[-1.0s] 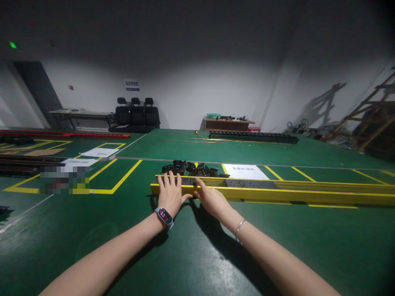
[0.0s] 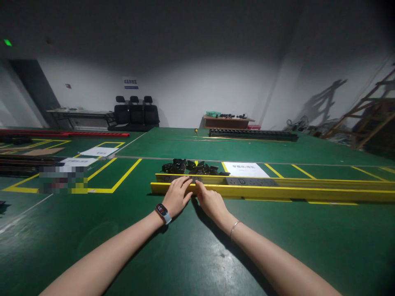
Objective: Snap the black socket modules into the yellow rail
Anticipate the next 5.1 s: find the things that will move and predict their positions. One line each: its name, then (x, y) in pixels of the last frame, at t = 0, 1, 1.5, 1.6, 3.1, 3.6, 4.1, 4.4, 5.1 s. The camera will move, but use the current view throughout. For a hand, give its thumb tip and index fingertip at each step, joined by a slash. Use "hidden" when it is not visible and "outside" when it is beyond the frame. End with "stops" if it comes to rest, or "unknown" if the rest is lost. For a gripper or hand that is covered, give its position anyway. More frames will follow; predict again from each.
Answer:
left hand: (191, 192)/(194, 181) (188, 191)/(190, 180) (188, 192)/(190, 180) (188, 192)/(190, 180) (186, 190)/(188, 180) (186, 190)/(188, 179) (187, 190)/(187, 175) (185, 191)/(181, 176) (186, 191)/(179, 177)
right hand: (200, 193)/(197, 181) (196, 195)/(194, 181) (195, 194)/(192, 184) (195, 194)/(192, 184) (205, 195)/(205, 183) (211, 191)/(215, 183) (193, 196)/(193, 179) (189, 197)/(186, 180) (199, 193)/(196, 183)

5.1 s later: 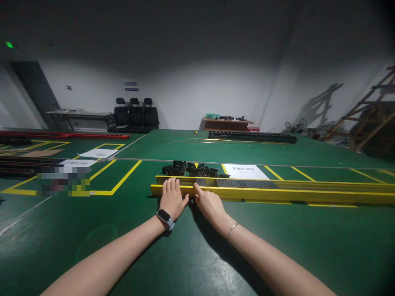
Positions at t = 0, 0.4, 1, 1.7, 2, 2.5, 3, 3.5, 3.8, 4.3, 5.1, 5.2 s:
long yellow rail: (275, 192) (275, 192) (275, 192) (275, 192) (275, 192) (275, 192) (275, 192) (275, 192) (276, 194) (273, 195) (242, 192) (235, 192)
left hand: (186, 193)/(180, 180) (187, 194)/(181, 181) (190, 196)/(192, 182) (176, 190)/(172, 175) (176, 190)/(172, 175) (178, 190)/(176, 174) (185, 197)/(191, 180) (189, 192)/(187, 177) (188, 190)/(178, 188) (160, 189)/(152, 189) unknown
right hand: (199, 195)/(196, 185) (205, 193)/(203, 187) (198, 194)/(200, 178) (194, 197)/(191, 183) (196, 196)/(194, 184) (198, 197)/(197, 183) (197, 195)/(200, 180) (199, 194)/(205, 175) (218, 192)/(225, 175) (245, 198)/(254, 183) (228, 198)/(229, 185) (218, 199)/(217, 184)

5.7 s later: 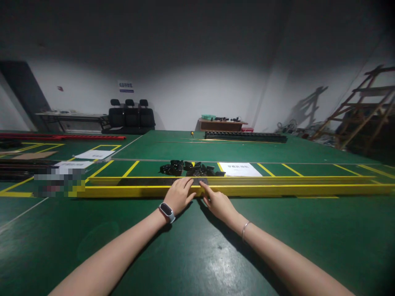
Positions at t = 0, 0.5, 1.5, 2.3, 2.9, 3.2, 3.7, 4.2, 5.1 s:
right hand: (205, 196)/(203, 181) (204, 194)/(202, 181) (205, 182)/(203, 188) (208, 185)/(206, 183) (210, 183)/(206, 182) (203, 192)/(201, 181) (203, 191)/(200, 184) (204, 192)/(200, 186) (202, 190)/(204, 190)

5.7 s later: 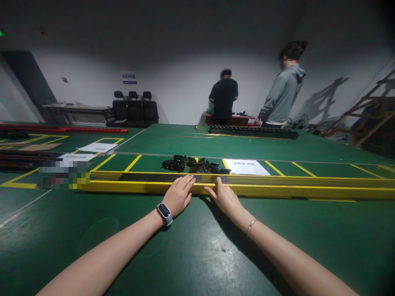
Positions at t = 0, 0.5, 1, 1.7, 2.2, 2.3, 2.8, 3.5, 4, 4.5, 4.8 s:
left hand: (191, 193)/(197, 180) (191, 190)/(196, 180) (187, 188)/(190, 180) (188, 188)/(187, 180) (190, 188)/(191, 180) (191, 189)/(195, 180) (184, 189)/(181, 174) (187, 188)/(180, 175) (190, 190)/(185, 175) (185, 189)/(182, 176) (173, 190)/(161, 172)
right hand: (206, 188)/(214, 183) (198, 193)/(197, 178) (204, 193)/(203, 178) (202, 190)/(204, 184) (203, 192)/(206, 183) (203, 193)/(205, 180) (189, 194)/(186, 180) (197, 194)/(196, 182) (193, 193)/(196, 177) (188, 193)/(185, 177) (188, 195)/(184, 181)

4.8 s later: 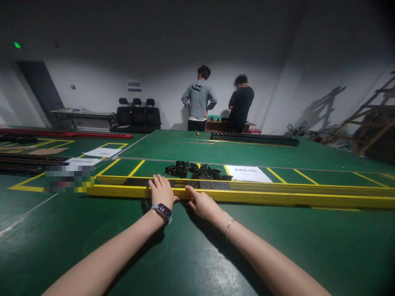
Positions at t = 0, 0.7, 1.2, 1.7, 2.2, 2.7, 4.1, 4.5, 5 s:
long yellow rail: (239, 192) (240, 193) (252, 193) stops
left hand: (176, 195)/(165, 177) (167, 193)/(151, 183) (193, 201)/(199, 185) (193, 196)/(194, 183) (191, 195)/(192, 186) (190, 195)/(194, 186) (185, 193)/(179, 182) (186, 195)/(181, 182) (183, 186)/(179, 177)
right hand: (191, 200)/(187, 187) (197, 194)/(193, 189) (220, 194)/(216, 190) (199, 199)/(196, 184) (204, 198)/(202, 187) (205, 195)/(207, 187) (197, 198)/(196, 186) (193, 197)/(193, 183) (185, 199)/(183, 181)

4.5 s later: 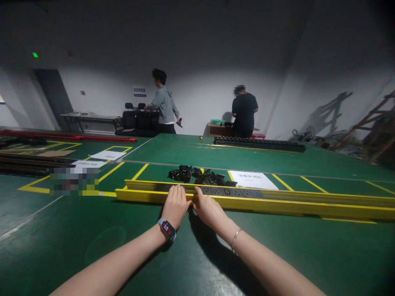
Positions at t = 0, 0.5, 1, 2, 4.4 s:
left hand: (190, 201)/(184, 187) (187, 192)/(183, 182) (177, 197)/(159, 185) (185, 203)/(181, 186) (189, 192)/(175, 182)
right hand: (197, 204)/(196, 188) (189, 205)/(187, 186) (186, 208)/(182, 193) (190, 204)/(192, 186) unknown

